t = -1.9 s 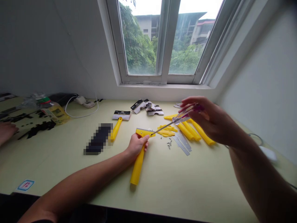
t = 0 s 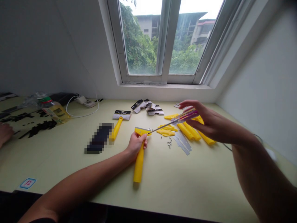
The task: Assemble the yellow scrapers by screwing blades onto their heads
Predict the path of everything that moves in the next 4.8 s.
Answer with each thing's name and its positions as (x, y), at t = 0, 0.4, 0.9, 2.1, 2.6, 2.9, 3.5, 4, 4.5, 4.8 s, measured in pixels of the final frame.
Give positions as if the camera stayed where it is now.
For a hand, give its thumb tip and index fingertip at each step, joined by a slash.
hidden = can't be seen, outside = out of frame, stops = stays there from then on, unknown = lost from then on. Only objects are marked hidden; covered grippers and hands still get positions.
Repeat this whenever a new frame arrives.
screwdriver with clear purple handle: (178, 119) (179, 123) (178, 121) (188, 118) (157, 156) (157, 159) (158, 156) stops
yellow scraper with blade: (140, 157) (140, 158) (140, 157) (138, 137) (140, 137) (143, 142) (145, 144) (145, 136) (149, 140) (146, 133)
black and white cardboard sleeve: (153, 107) (153, 107) (153, 107) (153, 107) (153, 107) (153, 107) (150, 106) (156, 107) (158, 116) (167, 106)
left hand: (151, 134)/(146, 135) (151, 135)/(147, 136) (150, 135)/(146, 135) (141, 125)/(140, 125) (142, 124)/(137, 125) (146, 128)/(141, 132) (148, 131)/(143, 134) (148, 125)/(143, 127) (153, 127)/(148, 128) (150, 124)/(145, 118)
right hand: (184, 122)/(180, 107) (187, 117)/(186, 112) (187, 123)/(182, 113) (199, 116)/(199, 110) (162, 163)/(165, 162) (155, 157)/(160, 158) (152, 108)/(153, 107) (165, 107)/(162, 105) (167, 112)/(167, 112) (169, 110)/(171, 111)

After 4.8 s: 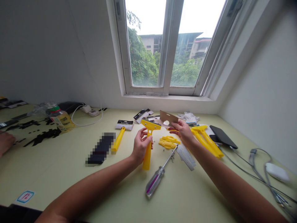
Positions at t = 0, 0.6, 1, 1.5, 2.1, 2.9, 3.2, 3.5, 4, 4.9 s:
yellow scraper with blade: (148, 146) (143, 122) (147, 128) (155, 137) (158, 145) (166, 150) (141, 142) (125, 136) stops
black and white cardboard sleeve: (168, 119) (153, 134) (152, 131) (150, 134) (152, 134) (162, 123) (146, 118) (130, 122) (128, 124) (128, 123)
left hand: (152, 136)/(148, 130) (143, 119)/(139, 114) (149, 125)/(144, 121) (154, 128)/(154, 127) (152, 126)/(152, 123) (154, 126)/(156, 128) (139, 115)/(138, 118) (128, 119)/(126, 122) (124, 122)/(122, 123) (170, 174)/(161, 164)
right hand: (171, 122)/(173, 123) (161, 138)/(156, 132) (161, 132)/(155, 134) (158, 134)/(155, 129) (158, 134)/(158, 126) (167, 123)/(167, 120) (165, 123)/(163, 124) (160, 134)/(159, 136) (160, 140)/(159, 141) (187, 134)/(187, 134)

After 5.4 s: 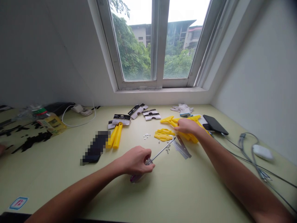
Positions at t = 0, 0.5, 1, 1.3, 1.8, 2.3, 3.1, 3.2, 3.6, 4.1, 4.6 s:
screwdriver with clear purple handle: (149, 162) (130, 149) (127, 154) stops
yellow scraper handle: (179, 129) (176, 125) (156, 128) (147, 130) (144, 128) (146, 130) (147, 133) (147, 133) (148, 138) (154, 141) (157, 146)
metal scraper blade: hidden hidden hidden hidden hidden (183, 148) (185, 137) (184, 134) (181, 129) (162, 117) (166, 124)
left hand: (154, 166)/(147, 163) (134, 145)/(128, 150) (154, 123)/(156, 131) (153, 119)/(154, 126) (150, 117)/(151, 125) (151, 119)/(152, 127) (153, 123)/(154, 129) (154, 123)/(155, 130) (158, 128)/(158, 132) (160, 133)/(159, 133) (164, 138)/(161, 137)
right hand: (175, 129)/(179, 130) (170, 122)/(176, 125) (154, 129)/(164, 131) (167, 136)/(166, 135) (183, 145)/(177, 135) (183, 146)/(180, 137) (185, 136)/(184, 131) (184, 134)/(183, 130) (178, 125)/(179, 122) (161, 118)/(161, 117) (162, 122)/(161, 120)

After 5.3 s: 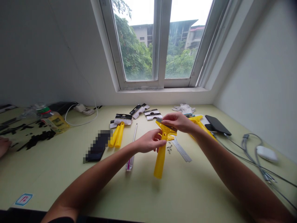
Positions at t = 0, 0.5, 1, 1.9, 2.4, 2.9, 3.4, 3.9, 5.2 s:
yellow scraper handle: (162, 149) (159, 151) (153, 146) (149, 147) (149, 150) (148, 153) (144, 142) (141, 138) (142, 141)
metal scraper blade: (167, 125) (164, 127) (163, 127) (158, 126) (158, 127) (157, 127) (149, 119) (145, 117) (148, 119)
yellow plastic clamp plate: hidden hidden hidden hidden hidden hidden hidden (158, 135) (170, 117)
left hand: (168, 142)/(165, 139) (164, 129)/(163, 132) (162, 129)/(161, 129) (158, 124)/(156, 127) (158, 123)/(156, 128) (158, 124)/(156, 129) (151, 118)/(148, 121) (147, 116)/(142, 118) (150, 118)/(146, 121)
right hand: (163, 123)/(163, 124) (160, 124)/(160, 126) (159, 125)/(161, 127) (159, 127)/(164, 130) (159, 127)/(166, 131) (159, 128)/(164, 131) (159, 122)/(162, 128) (162, 141)/(160, 141) (170, 119)/(170, 120)

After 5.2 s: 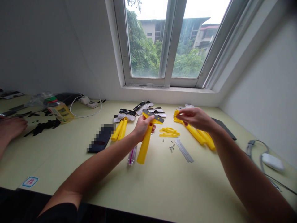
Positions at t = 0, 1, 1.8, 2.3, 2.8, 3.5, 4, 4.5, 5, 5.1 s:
yellow scraper handle: (147, 138) (151, 143) (151, 143) (152, 144) (152, 144) (155, 144) (153, 140) (152, 135) (153, 138) (154, 137)
metal scraper blade: (154, 116) (161, 123) (161, 123) (165, 128) (164, 125) (163, 120) (164, 115) (166, 112) (169, 126) (171, 126)
yellow plastic clamp plate: (177, 116) (160, 118) (161, 119) (158, 123) (159, 125) (161, 123) (162, 118) (163, 115) hidden hidden
left hand: (157, 116)/(152, 118) (163, 124)/(161, 124) (162, 124)/(162, 124) (160, 130)/(160, 125) (162, 122)/(161, 125) (168, 127)/(165, 126) (157, 120)/(163, 123) (158, 117)/(163, 121) (165, 124)/(160, 124) (165, 124)/(159, 123)
right hand: (177, 118)/(176, 119) (168, 122)/(165, 119) (167, 123)/(165, 121) (165, 125)/(162, 123) (164, 126)/(163, 126) (166, 127)/(164, 126) (168, 124)/(166, 124) (167, 121)/(165, 119) (168, 127)/(165, 125) (168, 126)/(165, 124)

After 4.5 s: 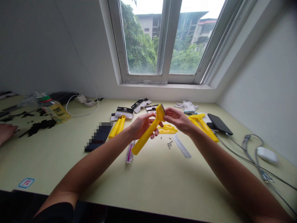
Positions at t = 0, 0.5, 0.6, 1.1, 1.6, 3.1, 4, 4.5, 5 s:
yellow scraper handle: (149, 132) (150, 136) (151, 135) (150, 131) (148, 130) (146, 132) (136, 119) (140, 124) (147, 131)
metal scraper blade: (163, 108) (166, 122) (168, 123) (165, 117) (161, 114) (162, 111) (138, 96) (144, 102) (151, 109)
left hand: (155, 114)/(160, 118) (162, 121)/(157, 121) (162, 121)/(156, 120) (161, 118)/(159, 116) (159, 115)/(156, 115) (163, 117)/(161, 112) (142, 99)/(137, 100) (147, 105)/(143, 104) (152, 113)/(149, 110)
right hand: (164, 118)/(162, 116) (165, 123)/(162, 121) (165, 123)/(162, 121) (166, 117)/(161, 109) (165, 117)/(162, 117) (167, 113)/(165, 110) (155, 126)/(153, 127) (152, 131)/(153, 133) (167, 112)/(167, 112)

